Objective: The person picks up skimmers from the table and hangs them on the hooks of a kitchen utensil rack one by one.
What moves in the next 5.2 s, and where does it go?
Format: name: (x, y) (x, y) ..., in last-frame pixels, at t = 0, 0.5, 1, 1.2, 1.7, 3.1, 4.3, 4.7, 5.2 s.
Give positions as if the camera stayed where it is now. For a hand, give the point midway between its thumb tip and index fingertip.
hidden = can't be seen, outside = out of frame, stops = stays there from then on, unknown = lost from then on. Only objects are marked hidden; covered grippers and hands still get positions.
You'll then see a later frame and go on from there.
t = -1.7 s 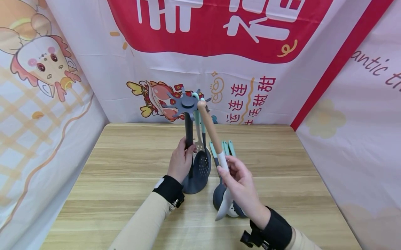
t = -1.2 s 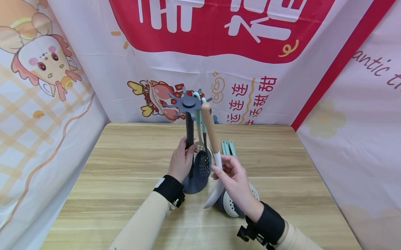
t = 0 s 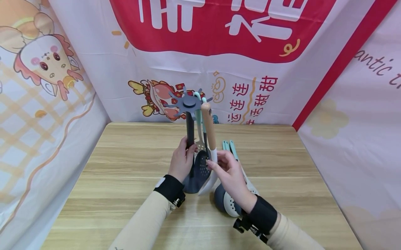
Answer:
right hand: (208, 157) (205, 157) (211, 153) (217, 151) (220, 156) (236, 162) (241, 167) (240, 169) (239, 171)

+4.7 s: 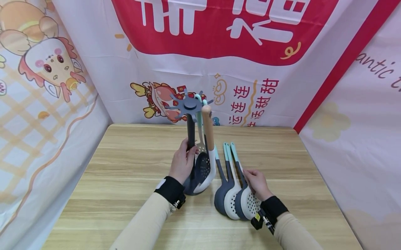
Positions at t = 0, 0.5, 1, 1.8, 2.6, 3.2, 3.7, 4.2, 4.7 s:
white skimmer with mint handle: (244, 174) (244, 174) (244, 174) (246, 174) (249, 176) (251, 176) (255, 177) (255, 177) (255, 172)
right hand: (241, 171) (240, 173) (240, 175) (240, 176) (244, 179) (247, 179) (250, 179) (250, 177) (249, 171)

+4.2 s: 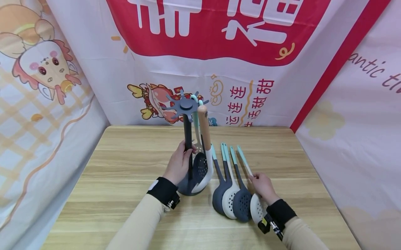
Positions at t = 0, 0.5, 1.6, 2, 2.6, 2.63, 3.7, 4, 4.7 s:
white skimmer with wooden handle: (208, 151) (208, 150) (209, 148) (209, 148) (209, 148) (209, 148) (209, 145) (210, 144) (209, 139)
white skimmer with mint handle: (252, 176) (252, 171) (249, 164) (249, 165) (246, 164) (245, 164) (242, 165) (241, 165) (238, 164)
right hand: (247, 177) (247, 171) (245, 164) (244, 165) (241, 164) (240, 164) (236, 165) stops

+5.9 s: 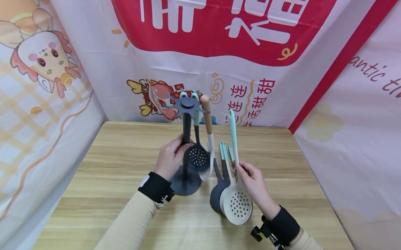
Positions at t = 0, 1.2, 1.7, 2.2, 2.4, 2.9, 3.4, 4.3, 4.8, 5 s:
white skimmer with mint handle: (237, 162) (232, 162) (232, 162) (232, 163) (231, 163) (231, 162) (231, 161) (229, 159) stops
left hand: (187, 140) (189, 140) (190, 141) (192, 142) (192, 144) stops
right hand: (232, 164) (226, 165) stops

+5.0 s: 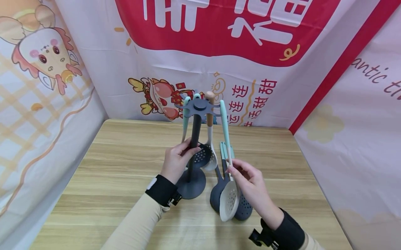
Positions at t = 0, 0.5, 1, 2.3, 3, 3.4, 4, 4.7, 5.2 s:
white skimmer with mint handle: (229, 158) (228, 156) (226, 156) (215, 153) (213, 149) (215, 147) (216, 144) stops
right hand: (226, 165) (224, 164) (222, 165) (210, 161) (208, 158) (211, 155) (210, 153) (210, 149) (209, 149)

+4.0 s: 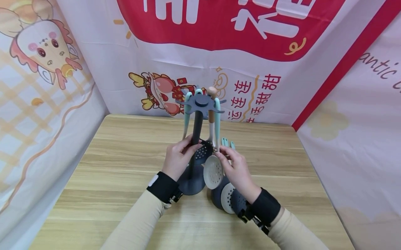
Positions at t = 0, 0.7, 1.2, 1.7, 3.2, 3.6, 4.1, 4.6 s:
right hand: (212, 150) (212, 147) (210, 147) (210, 148) (234, 158) (237, 162) (238, 166) (239, 169)

